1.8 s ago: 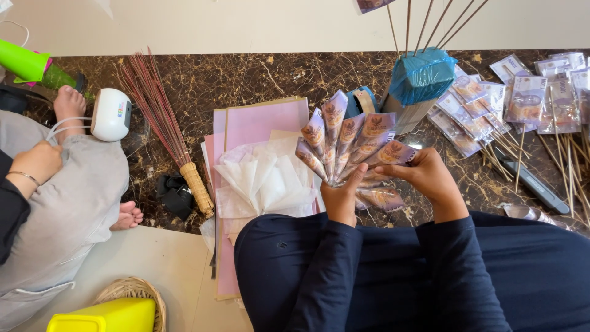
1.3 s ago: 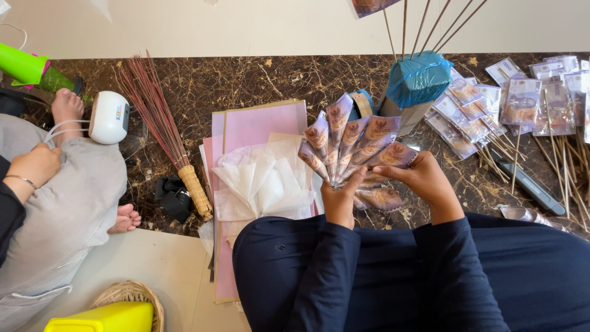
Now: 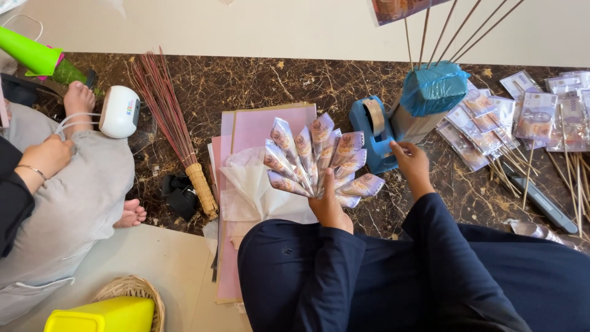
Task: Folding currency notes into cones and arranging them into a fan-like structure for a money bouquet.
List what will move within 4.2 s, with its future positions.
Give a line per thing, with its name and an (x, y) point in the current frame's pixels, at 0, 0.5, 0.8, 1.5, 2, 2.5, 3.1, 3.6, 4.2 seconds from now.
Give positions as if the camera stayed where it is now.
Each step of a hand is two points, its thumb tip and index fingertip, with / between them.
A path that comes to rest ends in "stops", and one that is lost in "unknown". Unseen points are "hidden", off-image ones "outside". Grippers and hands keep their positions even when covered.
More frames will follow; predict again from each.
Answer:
fan bouquet of banknote cones: (318, 164) (319, 163) (319, 164) (334, 161) (341, 159) (338, 166) stops
left hand: (329, 167)/(311, 166) (331, 166)/(311, 165) (331, 167)/(312, 165) (342, 172)/(322, 169) (348, 171)/(331, 165) (349, 170)/(325, 168) (348, 169)/(324, 168) (353, 167)/(323, 166) (354, 171)/(328, 166)
right hand: (389, 142)/(395, 144) (393, 156)/(396, 160) (394, 163)/(400, 164) (366, 175)/(385, 155) (360, 176)/(384, 173) (355, 180)/(378, 180) (355, 183)/(381, 190) (363, 184)/(384, 188) (379, 181)/(392, 180)

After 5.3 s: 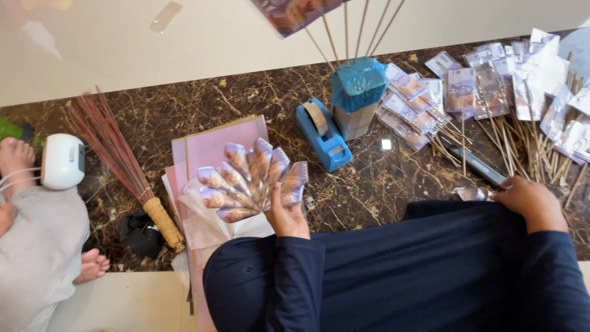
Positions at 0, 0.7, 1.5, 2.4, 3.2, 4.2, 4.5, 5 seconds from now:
fan bouquet of banknote cones: (253, 181) (265, 179) (267, 178) (269, 179) (267, 179) (278, 160) (288, 160) (311, 155)
nested stack of banknote cones: (478, 195) (468, 186) (462, 191) (418, 178) (421, 174) (430, 178) stops
single banknote cone: hidden hidden hidden hidden hidden hidden (418, 147) (388, 169)
left hand: (279, 185)/(259, 181) (282, 189)/(276, 182) (285, 189)/(279, 181) (285, 183)/(287, 183) (283, 185)/(285, 183) (301, 175)/(290, 171) (317, 180)/(300, 168) (334, 184)/(321, 172)
right hand: (490, 198)/(503, 186) (467, 194)/(501, 181) (525, 230)/(522, 226) (428, 180)/(435, 169) (439, 182)/(442, 170) (396, 162)/(395, 152) (428, 152)/(431, 139) (401, 176)/(398, 174)

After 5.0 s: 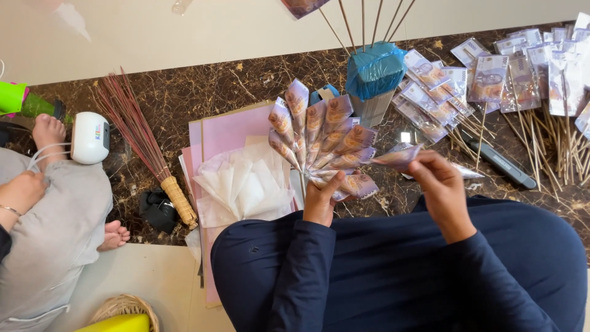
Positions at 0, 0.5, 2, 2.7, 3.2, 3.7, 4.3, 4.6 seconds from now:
fan bouquet of banknote cones: (321, 140) (326, 141) (340, 145) (338, 144) (268, 146) (267, 142) (263, 143) (259, 144)
single banknote cone: (398, 158) (375, 173) (385, 182) (382, 182) hidden hidden hidden hidden
left hand: (342, 170)/(331, 157) (347, 173)/(333, 157) (366, 184)/(346, 156) (361, 178)/(343, 155) (297, 160)/(283, 148) (293, 156)/(275, 149) (291, 154)/(273, 150) (289, 155)/(270, 151)
right hand: (412, 165)/(408, 163) (388, 174)/(382, 183) (385, 178)/(382, 173) (385, 175)/(380, 170) (386, 154)/(386, 150) (347, 124)/(352, 129) (355, 142)/(361, 147) (368, 146)/(371, 147)

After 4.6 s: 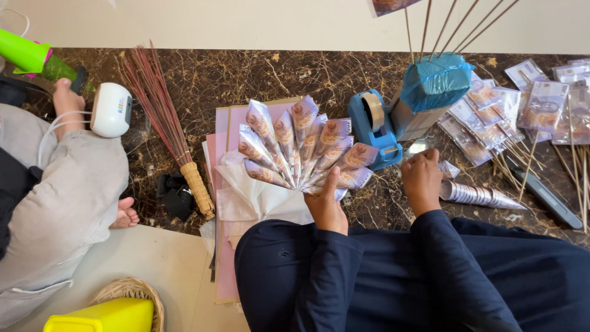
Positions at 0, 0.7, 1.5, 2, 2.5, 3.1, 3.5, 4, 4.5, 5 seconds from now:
fan bouquet of banknote cones: (304, 148) (318, 151) (341, 162) (344, 163) (335, 154) (351, 151) (361, 154) (285, 152) (298, 150) (303, 146)
left hand: (337, 165)/(313, 156) (354, 169)/(319, 159) (370, 178)/(329, 165) (373, 181)/(335, 167) (370, 177)/(340, 163) (382, 183)/(357, 164) (391, 190)/(364, 163) (325, 171)/(294, 158) (336, 168)/(302, 154) (342, 167)/(308, 153)
right hand: (409, 161)/(411, 163) (371, 177)/(387, 151) (377, 169)/(398, 161) (382, 174)/(392, 166) (378, 179)/(388, 156) (398, 186)/(412, 160) (405, 183)/(412, 190) (448, 155)/(430, 158) (391, 136)/(392, 142) (398, 158)/(396, 162)

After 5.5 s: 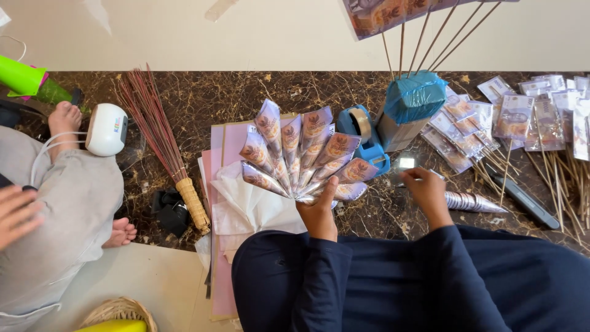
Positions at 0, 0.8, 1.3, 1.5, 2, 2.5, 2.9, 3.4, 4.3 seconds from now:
fan bouquet of banknote cones: (304, 157) (333, 154) (343, 162) (351, 167) (362, 176) (352, 165) (374, 167) (371, 163) (299, 166)
left hand: (340, 177)/(309, 165) (360, 181)/(328, 166) (363, 186)/(336, 172) (369, 186)/(334, 172) (370, 194)/(350, 180) (374, 190)/(345, 167) (382, 198)/(362, 172) (380, 196)/(364, 172) (322, 177)/(312, 174)
right hand: (401, 174)/(404, 173) (372, 176)/(386, 161) (374, 169)/(389, 164) (375, 170)/(392, 165) (385, 179)/(397, 175) (381, 182)/(385, 158) (390, 192)/(393, 183) (388, 192)/(389, 184) (403, 183)/(401, 184)

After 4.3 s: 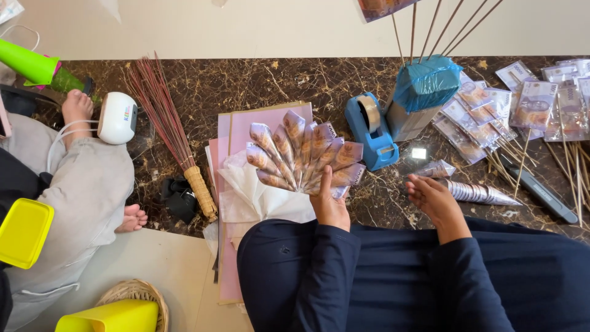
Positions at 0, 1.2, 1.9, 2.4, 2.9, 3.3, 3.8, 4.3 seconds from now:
fan bouquet of banknote cones: (304, 157) (293, 161) (312, 153) (318, 151) (318, 153) (326, 160) (319, 155) (337, 152)
left hand: (327, 168)/(318, 164) (315, 171)/(306, 168) (326, 169)/(312, 161) (334, 173)/(320, 164) (341, 166)/(308, 154) (347, 169)/(310, 156) (339, 165)/(304, 158) (352, 163)/(318, 155)
right hand: (412, 175)/(410, 176) (401, 163)/(406, 164) (358, 173)/(371, 156) (348, 167)/(365, 157) (350, 172)/(369, 164) (354, 174)/(378, 167) (349, 179)/(370, 187) (358, 169)/(377, 174)

